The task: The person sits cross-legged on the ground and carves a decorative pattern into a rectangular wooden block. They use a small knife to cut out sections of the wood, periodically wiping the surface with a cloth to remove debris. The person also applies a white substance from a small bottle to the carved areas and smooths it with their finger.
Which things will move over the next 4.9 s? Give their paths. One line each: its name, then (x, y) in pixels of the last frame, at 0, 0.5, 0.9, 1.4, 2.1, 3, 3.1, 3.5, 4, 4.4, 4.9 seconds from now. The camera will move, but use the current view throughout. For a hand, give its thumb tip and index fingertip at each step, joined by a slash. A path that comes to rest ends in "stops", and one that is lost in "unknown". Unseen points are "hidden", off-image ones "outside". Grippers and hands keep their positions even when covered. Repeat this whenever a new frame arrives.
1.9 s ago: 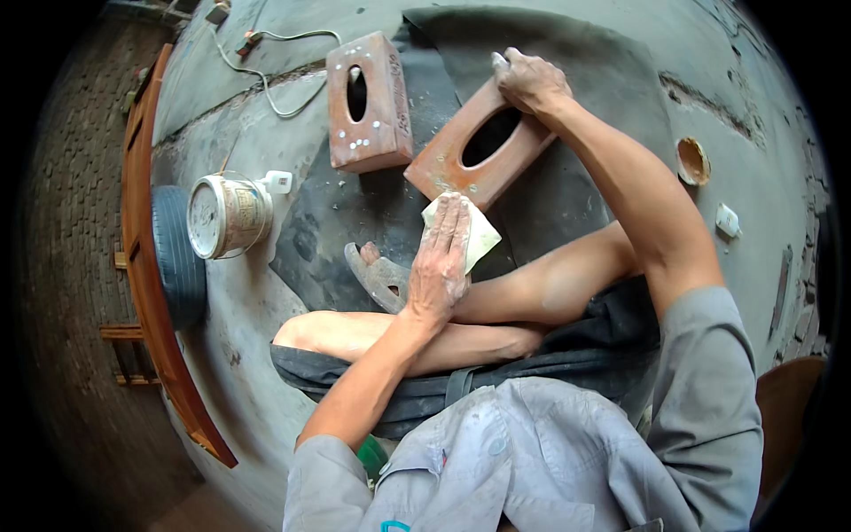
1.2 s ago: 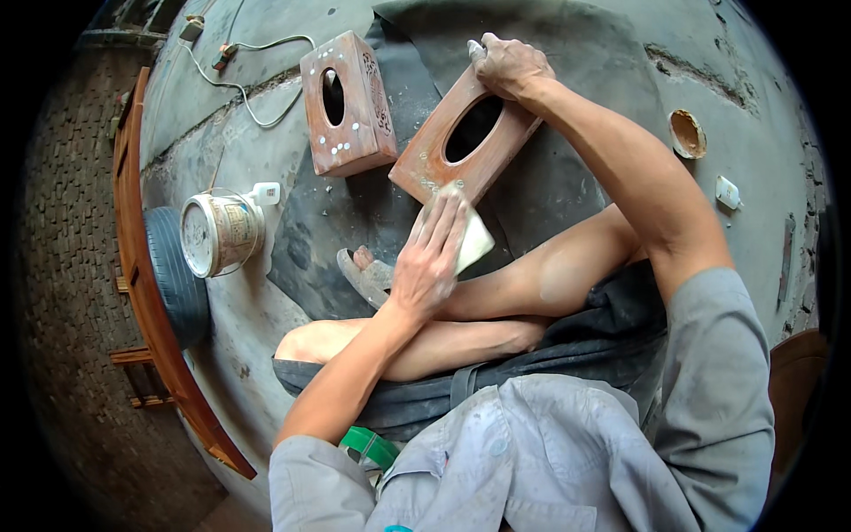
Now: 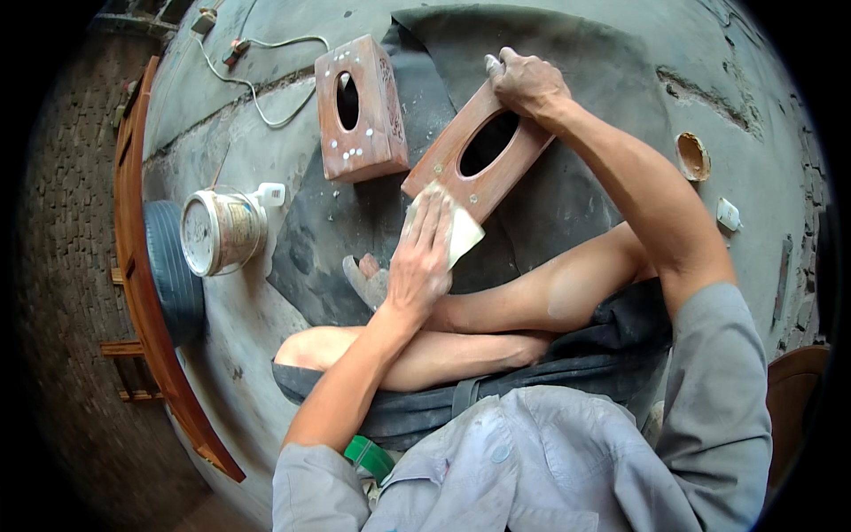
folded piece of sandpaper: (451, 226) (468, 187) (427, 207) (461, 158) (471, 229) (485, 212) (467, 236) (495, 219) (457, 222) (452, 202) (495, 124)
left hand: (441, 244)/(445, 197) (458, 215)/(459, 165) (425, 229)/(423, 184) (463, 185)/(458, 135) (472, 252)/(455, 206) (465, 234)/(475, 185) (451, 252)/(457, 204) (477, 237)/(487, 184) (450, 233)/(457, 183) (441, 221)/(444, 172) (475, 150)/(481, 102)

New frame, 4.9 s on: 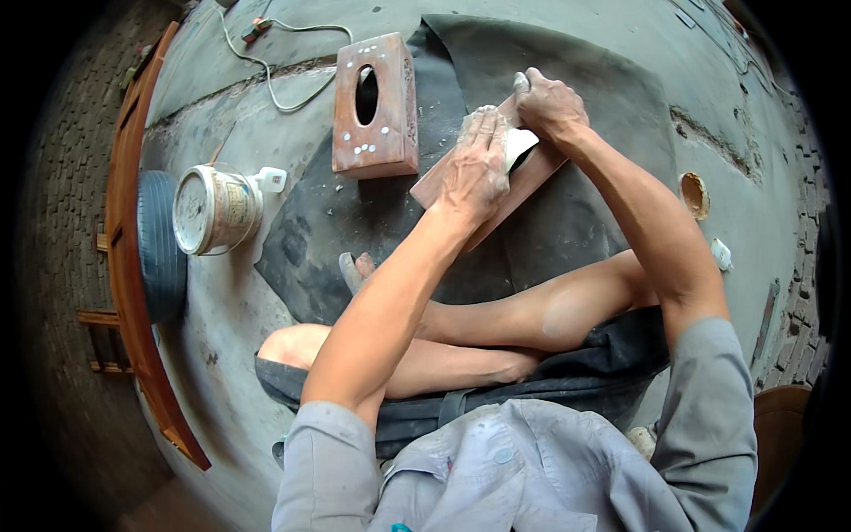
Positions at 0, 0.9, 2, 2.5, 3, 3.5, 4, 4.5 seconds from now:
folded piece of sandpaper: (509, 142) (416, 253) (563, 141) (517, 132) (480, 140) (513, 95) (539, 117) (562, 130)
left hand: (485, 165)/(498, 118) (414, 251)/(413, 255) (488, 181)/(456, 142) (483, 183)/(453, 147) (476, 182)/(452, 150) (467, 181)/(451, 150) stops
right hand: (519, 75)/(530, 88) (426, 229)/(424, 210) (560, 171)/(561, 124) (527, 140)/(525, 101) (502, 144)/(500, 108) (510, 113)/(508, 72) (541, 149)/(542, 99) (550, 165)/(563, 118)

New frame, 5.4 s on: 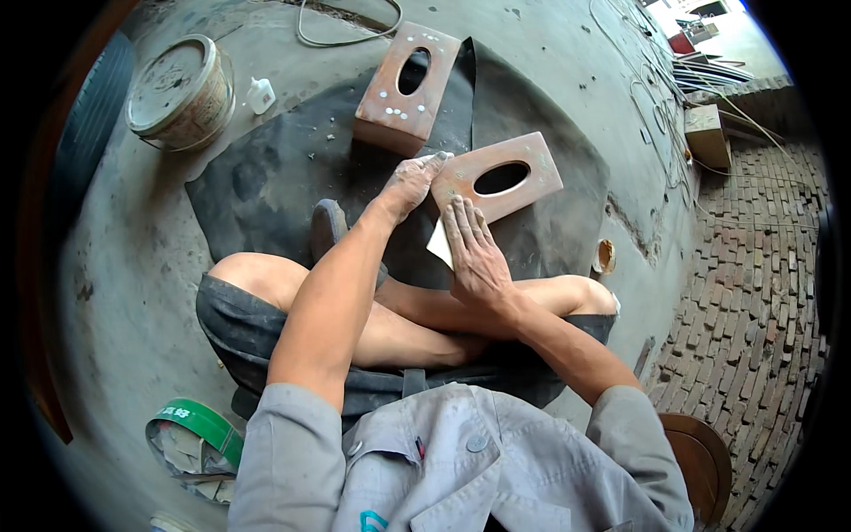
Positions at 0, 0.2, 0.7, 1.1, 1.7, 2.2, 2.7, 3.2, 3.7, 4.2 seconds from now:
wooden tissue box with oval slot: (499, 180) (495, 180) (499, 185) (487, 179) (117, 246) (149, 278) (148, 284) stops
wooden tissue box with white filler spots: (407, 86) (407, 86) (407, 86) (407, 86) (407, 86) (407, 86) (407, 86) (394, 79) (444, 163) (449, 174)
folded piece of sandpaper: (444, 239) (426, 191) (533, 216) (590, 215) (570, 201) (529, 196) (486, 222) (468, 224) (466, 240) (471, 242)
left hand: (442, 152)/(454, 159) (395, 136)/(438, 162) (474, 186)/(456, 168) (449, 168)/(441, 139) (104, 274)/(86, 261) (140, 302)/(127, 302) (139, 227)/(122, 212) (411, 136)/(385, 87) (435, 221)/(413, 187) (450, 202)/(428, 198)
right hand: (459, 254)/(455, 205) (433, 216)/(430, 165) (528, 222)/(525, 204) (596, 223)/(580, 221) (578, 208)/(562, 206) (541, 198)/(530, 200) (498, 215)/(496, 219) (474, 221)/(472, 226) (471, 235)/(489, 231) (489, 213)/(491, 215)

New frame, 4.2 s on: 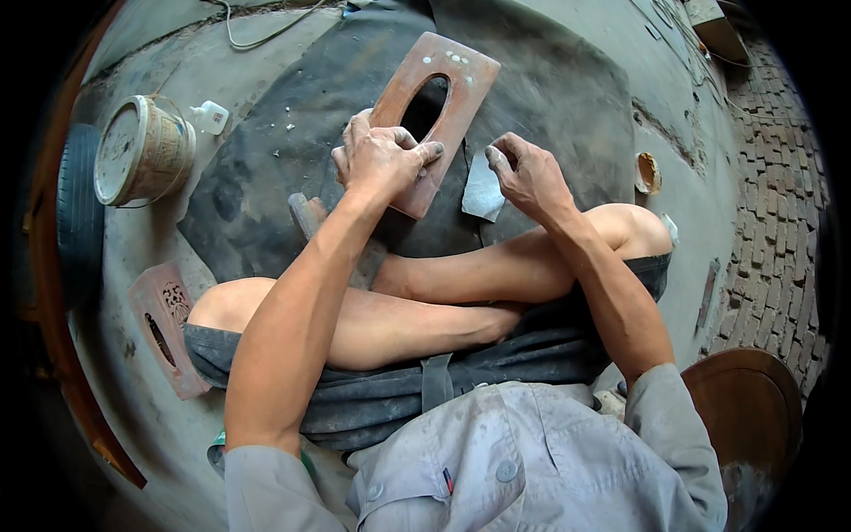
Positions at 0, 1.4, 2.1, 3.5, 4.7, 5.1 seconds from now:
left hand: (439, 151)/(415, 153) (336, 132)/(335, 120) (366, 133)/(373, 111) stops
right hand: (490, 151)/(495, 152) (637, 166)/(633, 165) (630, 146)/(630, 142) (487, 186)/(439, 149) (488, 202)/(445, 146) (480, 208)/(450, 142)

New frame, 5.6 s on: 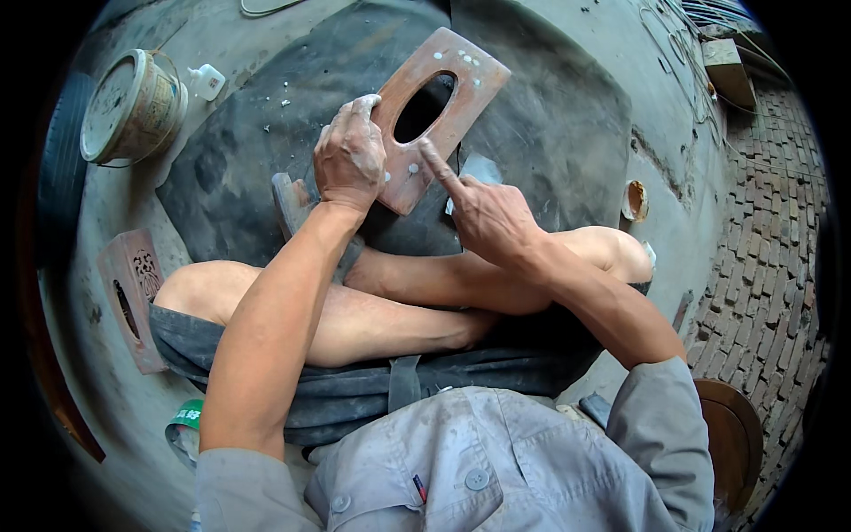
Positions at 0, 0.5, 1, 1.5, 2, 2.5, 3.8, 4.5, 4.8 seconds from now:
small white glue bottle: (206, 81) (206, 81) (206, 81) (206, 81) (206, 81) (206, 81) (476, 147) (467, 187) (470, 186)
right hand: (468, 208)/(437, 144) (466, 234)/(437, 170) (462, 230)/(442, 164) (478, 207)/(449, 140) (488, 188)/(484, 127) (443, 110)/(432, 96) (476, 157)/(452, 138) (466, 181)/(451, 189) (469, 175)/(453, 189)

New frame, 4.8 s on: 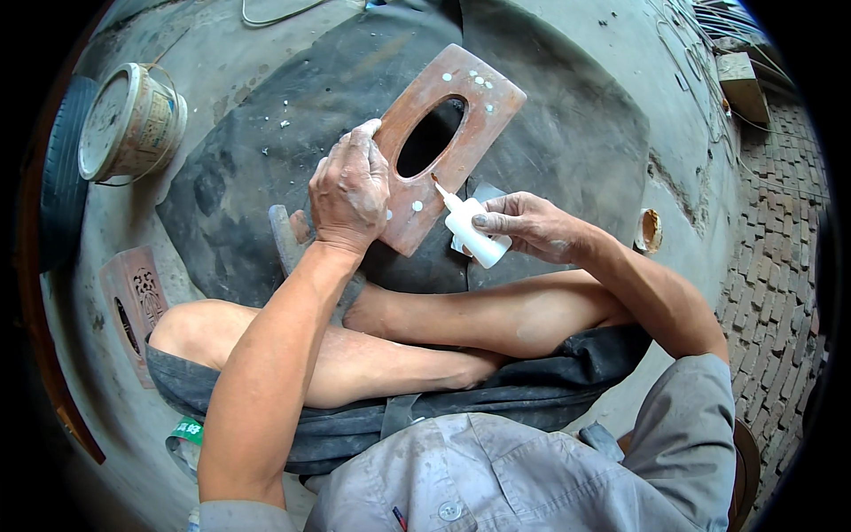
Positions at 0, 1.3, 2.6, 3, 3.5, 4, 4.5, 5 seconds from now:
wooden tissue box with white filler spots: (435, 142) (434, 144) (436, 144) (437, 145) (438, 145) (438, 145) (439, 146) (452, 125)
small white glue bottle: (476, 230) (472, 221) (463, 168) (457, 183) (463, 187) (459, 165) (414, 118) (246, 69)
left hand: (371, 146)/(373, 123) (368, 147)/(372, 123) (377, 147)/(377, 123) (374, 145)/(378, 123) (375, 145)/(377, 122) (384, 147)/(380, 122) (395, 150)/(392, 126) (405, 177)/(386, 159)
right hand: (476, 217)/(459, 228) (470, 204)/(457, 220) (468, 186)/(470, 151) (464, 199)/(465, 167) (469, 202)/(472, 171) (466, 180)/(473, 148) (424, 142)/(446, 111) (261, 63)/(265, 64)

